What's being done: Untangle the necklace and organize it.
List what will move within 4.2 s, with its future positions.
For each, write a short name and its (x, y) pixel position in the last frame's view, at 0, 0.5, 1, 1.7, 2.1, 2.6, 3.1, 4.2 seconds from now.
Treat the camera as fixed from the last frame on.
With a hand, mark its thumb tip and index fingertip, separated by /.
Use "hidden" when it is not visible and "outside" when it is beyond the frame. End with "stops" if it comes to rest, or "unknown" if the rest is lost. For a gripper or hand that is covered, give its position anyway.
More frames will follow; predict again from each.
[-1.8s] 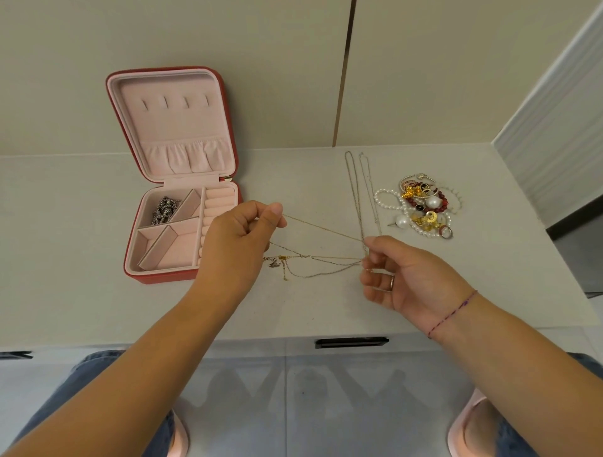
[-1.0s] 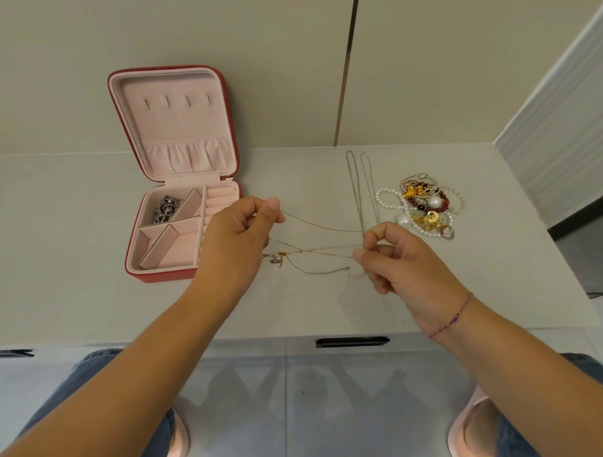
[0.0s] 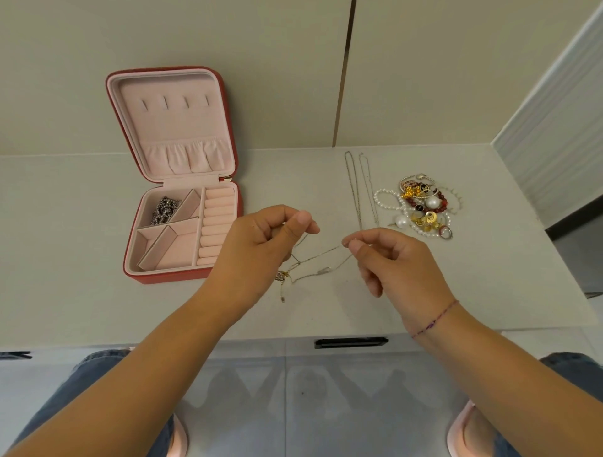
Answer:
tangled gold and silver necklaces: (301, 267) (302, 271) (301, 277) (314, 264) (326, 258) (340, 251) (340, 250) (341, 218)
left hand: (305, 210)/(318, 229) (312, 212)/(332, 229) (313, 212)/(336, 222) (313, 218)/(329, 201) (300, 214)/(312, 198) (278, 214)/(290, 205) (325, 273)/(323, 253) (303, 219)/(311, 240)
right hand: (351, 240)/(342, 241) (338, 256)/(333, 226) (319, 272)/(315, 233) (314, 273)/(316, 251) (338, 249)/(330, 243) (361, 228)/(351, 228) (358, 221)/(341, 220) (377, 202)/(359, 209)

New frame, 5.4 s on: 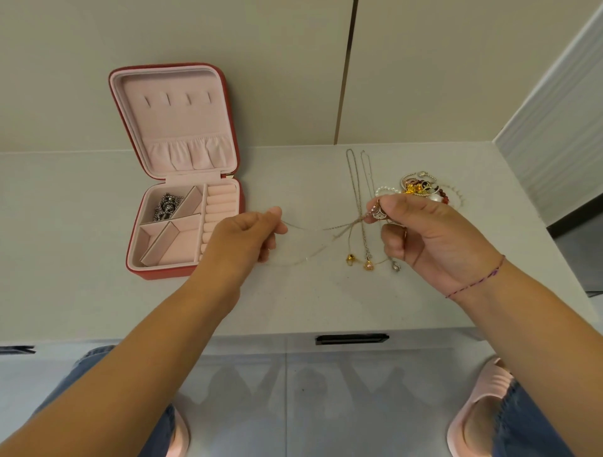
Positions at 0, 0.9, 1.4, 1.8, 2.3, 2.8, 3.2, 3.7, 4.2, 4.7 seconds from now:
tangled gold and silver necklaces: (345, 229) (343, 251) (342, 254) (338, 257) (338, 256) (338, 260) (342, 259) (353, 252) (355, 246) (351, 243)
left hand: (277, 206)/(286, 231) (341, 245)/(346, 232) (329, 228)/(336, 235) (311, 220)/(323, 230) (304, 223)/(319, 235) (340, 250)/(339, 237) (344, 250)/(347, 249) (355, 261)/(362, 256) (359, 251)/(359, 254) (343, 244)/(347, 252)
right hand: (382, 203)/(365, 210) (350, 222)/(336, 227) (351, 220)/(340, 228) (337, 245)/(329, 239) (340, 242)/(337, 235) (343, 237)/(341, 235) (342, 238)/(341, 234) (351, 228)/(344, 224) (358, 221)/(350, 220) (369, 213)/(362, 208)

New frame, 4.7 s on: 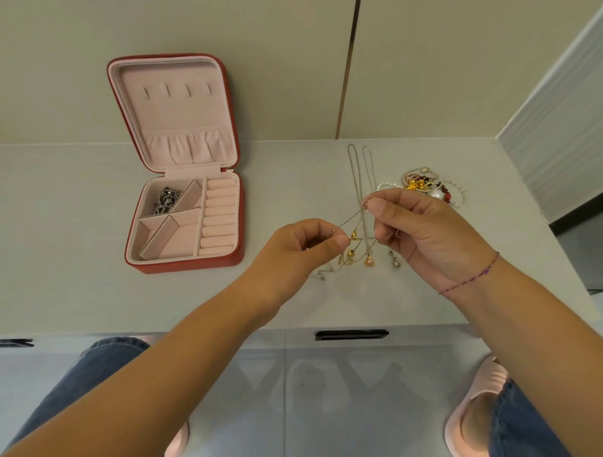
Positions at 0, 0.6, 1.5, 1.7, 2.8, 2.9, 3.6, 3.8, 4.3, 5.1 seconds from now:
tangled gold and silver necklaces: (352, 237) (357, 240) (339, 243) (337, 245) (336, 223) (335, 223) (320, 255) (317, 259) (314, 253) (328, 261)
left hand: (344, 239)/(348, 247) (346, 243)/(355, 236) (319, 201)/(328, 230) (303, 190)/(306, 225) (276, 185)/(273, 218) (272, 181)/(270, 212) (294, 195)/(302, 194) (303, 199)/(313, 199) (293, 203)/(299, 204) (343, 250)/(338, 228)
right hand: (371, 207)/(363, 202) (373, 207)/(363, 202) (352, 234)/(344, 236) (347, 248)/(345, 246) (407, 187)/(401, 210) (401, 193)/(397, 216) (340, 250)/(333, 261) (330, 264)/(326, 254) (320, 266)/(314, 258) (340, 236)/(324, 232)

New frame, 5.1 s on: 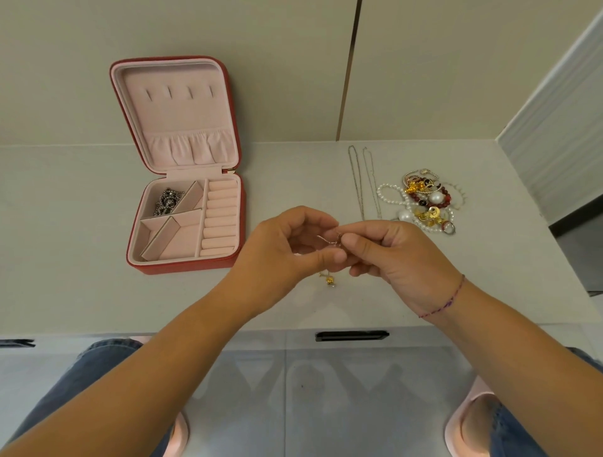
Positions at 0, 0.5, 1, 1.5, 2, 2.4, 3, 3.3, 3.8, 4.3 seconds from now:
left hand: (344, 252)/(339, 230) (331, 242)/(331, 234) (315, 220)/(316, 214) (303, 214)/(315, 227) (311, 217)/(321, 223) (317, 221)/(327, 227) (316, 219)/(322, 228) (319, 221)/(327, 227) (318, 221)/(327, 230) (341, 257)/(332, 231)
right hand: (340, 237)/(325, 233) (340, 236)/(329, 235) (339, 239)/(328, 240) (348, 232)/(335, 236) (368, 221)/(370, 236) (369, 211)/(373, 232) (341, 250)/(344, 239) (335, 251)/(329, 239) (330, 254)/(333, 251) (340, 246)/(339, 246)

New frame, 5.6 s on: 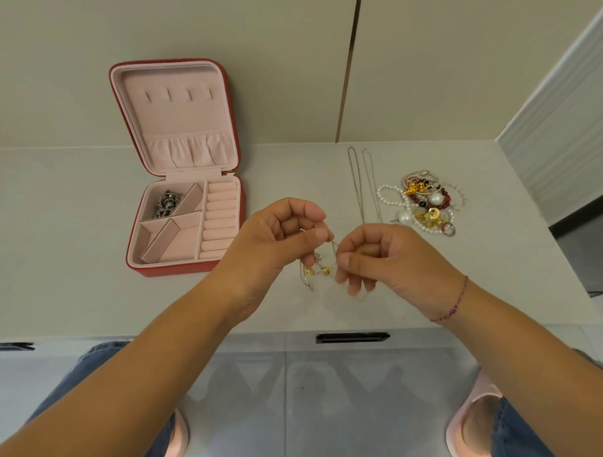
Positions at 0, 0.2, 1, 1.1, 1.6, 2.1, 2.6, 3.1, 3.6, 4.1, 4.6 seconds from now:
tangled gold and silver necklaces: (319, 264) (324, 257) (317, 270) (319, 273) (316, 271) (327, 273) (346, 273) (341, 286) (343, 286) (340, 288) (355, 271)
left hand: (330, 238)/(325, 219) (315, 229)/(314, 216) (320, 229)/(318, 214) (316, 226)/(315, 212) (290, 214)/(291, 205) (254, 192)/(255, 183) (235, 192)/(237, 185) (291, 235)/(294, 233) (322, 276)/(326, 263) (336, 283)/(336, 276) (331, 275)/(338, 263)
right hand: (336, 258)/(336, 259) (350, 232)/(355, 232) (330, 269)/(327, 272) (340, 251)/(338, 255) (382, 209)/(377, 216) (441, 183)/(461, 223) (499, 214)/(490, 240) (412, 286)/(411, 295) (398, 297)/(396, 278) (333, 290)/(335, 279) (362, 263)/(353, 268)

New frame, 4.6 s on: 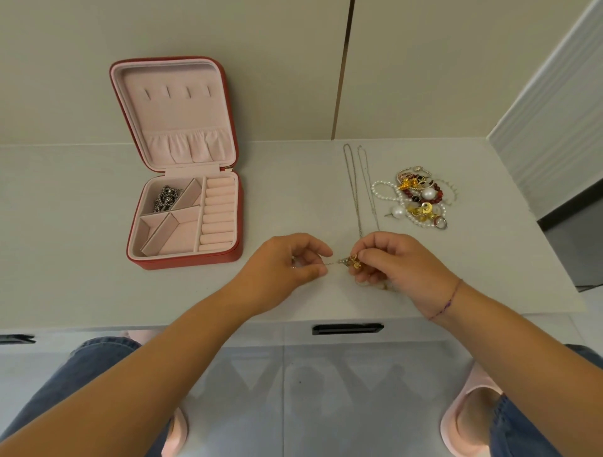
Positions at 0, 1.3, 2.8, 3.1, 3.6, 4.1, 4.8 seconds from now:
tangled gold and silver necklaces: (350, 262) (341, 253) (349, 255) (349, 255) (335, 255) (333, 255) (345, 248)
left hand: (327, 266)/(333, 255) (320, 243)/(325, 254) (344, 258)/(347, 253) (345, 261)/(345, 259) (330, 238)/(327, 258) (321, 246)/(324, 252) (336, 243)/(345, 244)
right hand: (357, 254)/(348, 259) (347, 257)/(342, 252) (358, 256)/(348, 231) (359, 255)/(350, 231) (342, 251)/(332, 242) (346, 256)/(334, 247) (356, 239)/(346, 234)

